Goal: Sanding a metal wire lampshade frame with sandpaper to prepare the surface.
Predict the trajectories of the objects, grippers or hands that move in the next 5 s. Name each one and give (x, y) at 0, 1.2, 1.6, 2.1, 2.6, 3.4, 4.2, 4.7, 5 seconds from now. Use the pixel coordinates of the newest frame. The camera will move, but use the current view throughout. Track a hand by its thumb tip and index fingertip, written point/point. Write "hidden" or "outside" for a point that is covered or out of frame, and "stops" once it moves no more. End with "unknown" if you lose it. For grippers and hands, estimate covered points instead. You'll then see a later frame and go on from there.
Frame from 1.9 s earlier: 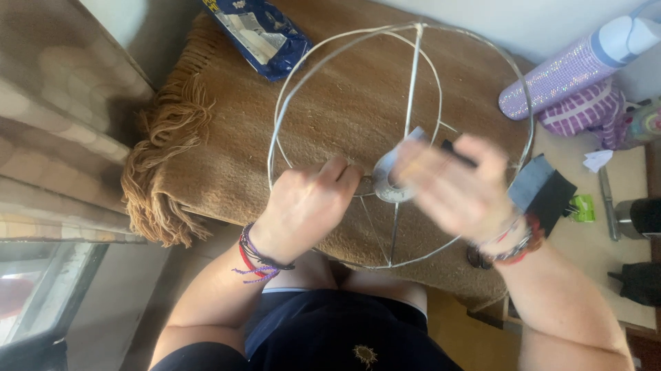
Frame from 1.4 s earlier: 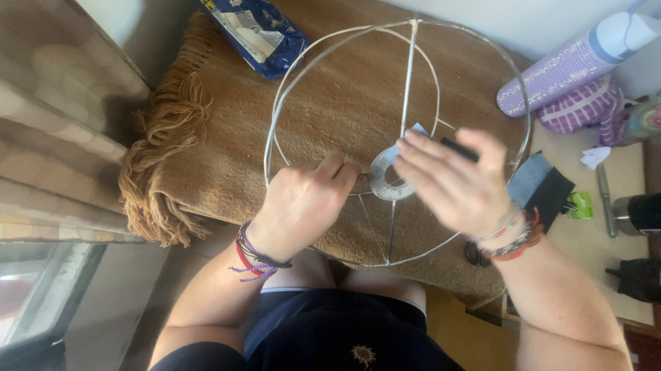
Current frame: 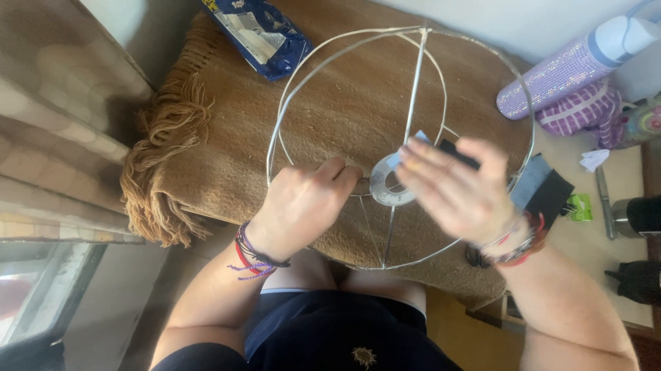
metal wire lampshade frame: (387, 146) (375, 138) (400, 135) (404, 132) (396, 127) (391, 122) (380, 120) stops
small blue-backed sandpaper piece: (411, 150) (493, 208) (439, 195) (423, 177) (407, 166) (399, 158) (407, 161) (397, 160) (394, 162)
left hand: (350, 175)/(348, 177) (331, 166)/(317, 166) (363, 147)/(364, 155) (371, 156)/(376, 160) (359, 147)/(370, 149) (357, 143)/(363, 149) (343, 148)/(352, 149) (347, 148)/(360, 147) (351, 143)/(359, 148)
right hand: (421, 175)/(397, 172) (500, 222)/(503, 221) (440, 197)/(439, 197) (434, 183)/(420, 176) (410, 173)/(399, 170) (398, 166)/(392, 162) (413, 170)/(402, 166) (402, 175)/(392, 168) (403, 176)/(386, 170)

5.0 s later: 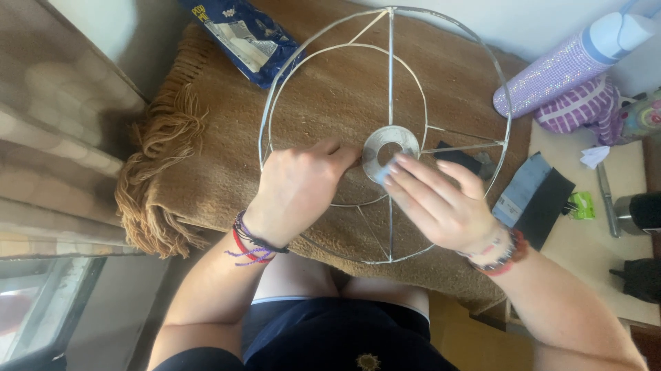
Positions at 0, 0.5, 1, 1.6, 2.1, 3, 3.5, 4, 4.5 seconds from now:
metal wire lampshade frame: (374, 132) (372, 134) (373, 131) (374, 132) (368, 128) (370, 126) (333, 113) (352, 124) (354, 121)
small blue-backed sandpaper piece: (388, 173) (455, 146) (411, 156) (390, 180) (397, 182) (397, 172) (451, 202) (418, 203) (443, 189)
left hand: (345, 155)/(354, 159) (339, 159)/(346, 159) (339, 158)/(345, 160) (341, 157)/(347, 162) (334, 150)/(343, 152) (351, 131)/(358, 134) (340, 191)/(327, 176) (366, 211)/(362, 209) (366, 213)/(363, 210)
right hand: (398, 187)/(381, 182) (459, 154)/(447, 151) (425, 172)/(408, 167) (405, 196)/(385, 190) (410, 205)/(391, 197) (409, 179)/(392, 174) (454, 204)/(449, 202) (421, 202)/(413, 197) (454, 187)/(442, 180)

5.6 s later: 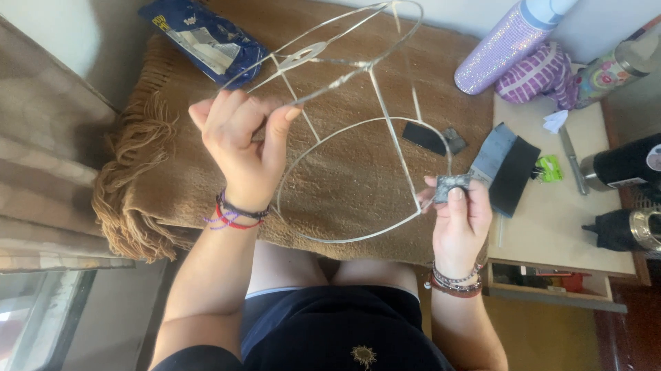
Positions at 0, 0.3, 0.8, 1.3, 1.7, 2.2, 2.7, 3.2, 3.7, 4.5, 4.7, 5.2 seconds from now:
metal wire lampshade frame: (339, 118) (352, 125) (349, 119) (342, 101) (322, 112) (316, 126) (327, 118) (329, 119) (327, 113) (319, 100) (319, 97) (315, 87)
small blue-backed sandpaper piece: (452, 188) (469, 180) (482, 167) (435, 156) (410, 151) (413, 148) (339, 222) (368, 204) (386, 192) (382, 179) (382, 186) (417, 181)
left hand: (297, 105)/(287, 118) (298, 90)/(283, 50) (262, 152)/(302, 154) (268, 141)/(287, 177) (283, 176)/(313, 188) (322, 209)/(309, 226) (316, 187)/(305, 213) (312, 187)/(305, 206) (310, 181)/(298, 207) (302, 170)/(294, 203) (301, 169)/(292, 202) (300, 159)/(291, 192)
right hand: (456, 189)/(446, 183) (473, 181)/(467, 175) (487, 166)/(481, 165) (437, 158)/(432, 153) (413, 149)/(409, 150) (416, 144)/(413, 144) (344, 225)/(330, 217) (371, 211)/(363, 202) (390, 203)/(383, 193) (373, 196)/(364, 193) (395, 178)/(382, 174) (421, 183)/(420, 185)

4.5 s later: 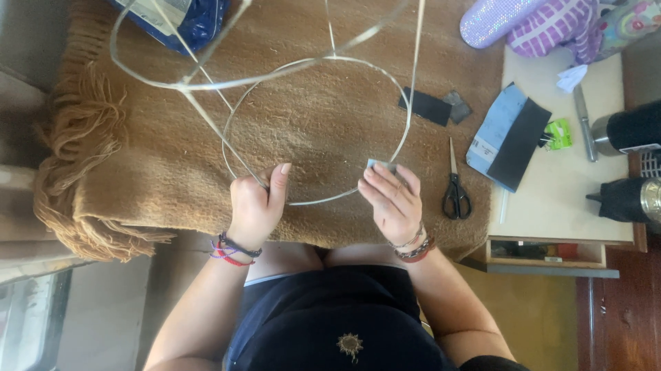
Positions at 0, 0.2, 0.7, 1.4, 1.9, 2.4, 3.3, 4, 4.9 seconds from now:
metal wire lampshade frame: (297, 72) (298, 68) (291, 57) (295, 64) (294, 61) (297, 66) (298, 68) (325, 81) (315, 77)
small blue-backed sandpaper piece: (378, 169) (378, 178) (419, 173) (406, 150) (371, 181) (366, 183) (361, 191) hidden (385, 170)
left hand: (283, 162)/(276, 200) (281, 161)/(274, 200) (279, 152)/(271, 190) (309, 206)/(288, 207) (307, 205)/(288, 209) (309, 209)/(285, 210) (311, 208)/(287, 211) (322, 211)/(302, 208) (334, 211)/(328, 208)
right hand: (367, 189)/(357, 185) (393, 169)/(378, 163) (425, 176)/(423, 178) (409, 167)/(399, 155) (377, 192)/(366, 190) (374, 196)/(364, 194) (378, 197)/(376, 182) (383, 190)/(371, 187) (396, 178)/(380, 169)

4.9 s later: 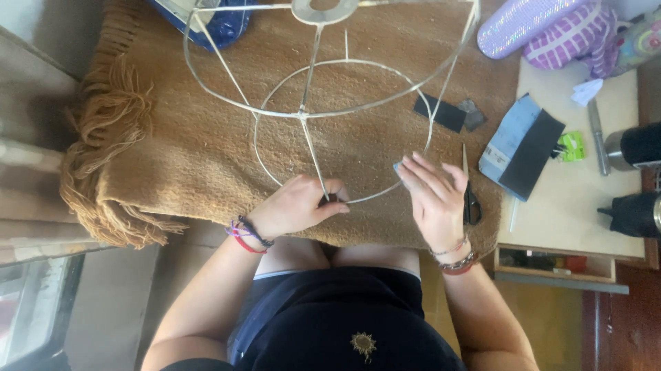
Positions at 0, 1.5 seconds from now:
metal wire lampshade frame: (336, 77) (341, 54)
left hand: (347, 208)/(341, 205) (354, 167)/(371, 157)

